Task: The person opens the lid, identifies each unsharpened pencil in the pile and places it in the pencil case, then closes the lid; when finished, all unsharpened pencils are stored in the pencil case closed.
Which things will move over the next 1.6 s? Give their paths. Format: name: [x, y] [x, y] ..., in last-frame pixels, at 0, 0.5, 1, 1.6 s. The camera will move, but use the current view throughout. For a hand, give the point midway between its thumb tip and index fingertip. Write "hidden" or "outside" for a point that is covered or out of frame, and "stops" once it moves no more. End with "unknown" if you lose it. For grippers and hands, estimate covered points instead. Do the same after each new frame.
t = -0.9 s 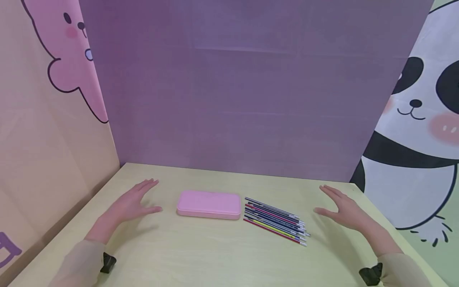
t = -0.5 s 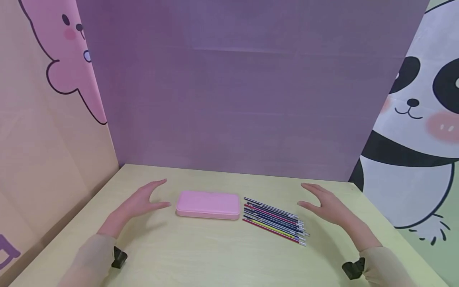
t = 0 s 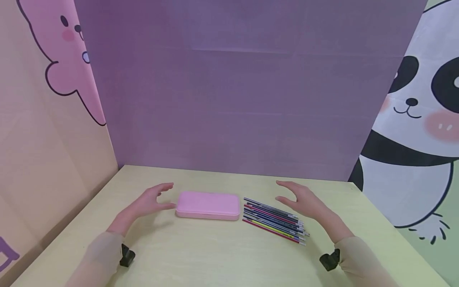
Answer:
right hand: [283, 189] [263, 188] [242, 194] unknown

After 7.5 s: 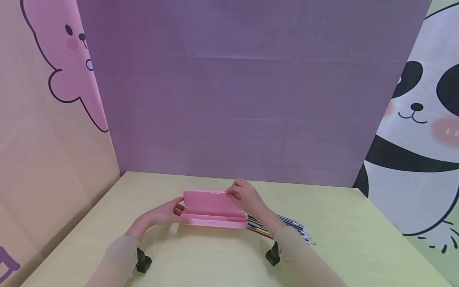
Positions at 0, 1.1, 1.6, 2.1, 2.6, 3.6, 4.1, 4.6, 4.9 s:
right hand: [235, 193] [249, 204] [247, 205] [247, 208] [247, 210] [260, 200] [272, 199] [283, 200] [288, 203]

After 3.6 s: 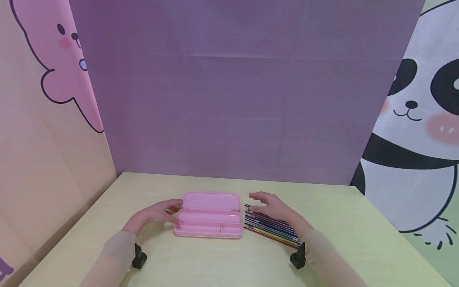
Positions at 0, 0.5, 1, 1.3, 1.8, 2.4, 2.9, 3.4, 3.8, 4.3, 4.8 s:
dark blue unsharpened pencil: hidden [272, 213] [272, 213] [272, 213] [272, 213] [273, 214] [274, 212] [274, 206] [268, 204] [255, 202] [241, 201]
right hand: [257, 199] [269, 198] [280, 198] [285, 202] [290, 210] [293, 214] [293, 215] [293, 209] [288, 205] [276, 203] [263, 201]

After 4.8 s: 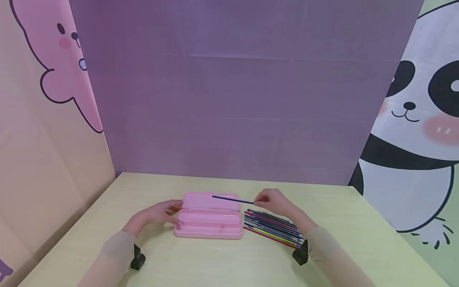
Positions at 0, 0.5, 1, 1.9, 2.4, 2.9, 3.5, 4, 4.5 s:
dark blue unsharpened pencil: [241, 201] [227, 205] [217, 209] [210, 213] stops
right hand: [263, 201] [250, 203] [241, 206] [233, 210] [232, 210] [233, 212] [234, 207] [242, 205] [253, 204]

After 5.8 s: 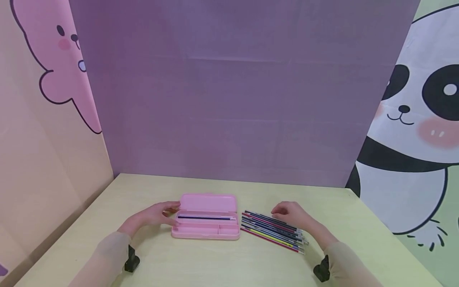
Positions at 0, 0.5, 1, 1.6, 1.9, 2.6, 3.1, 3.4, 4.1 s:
dark blue unsharpened pencil: [272, 219] [272, 219] [273, 219] [275, 219] [275, 219] [274, 215] [268, 210] [263, 209] [249, 205]
right hand: [279, 212] [284, 216] [288, 220] [292, 221] [292, 221] [291, 216] [287, 211] [282, 209] [269, 206]

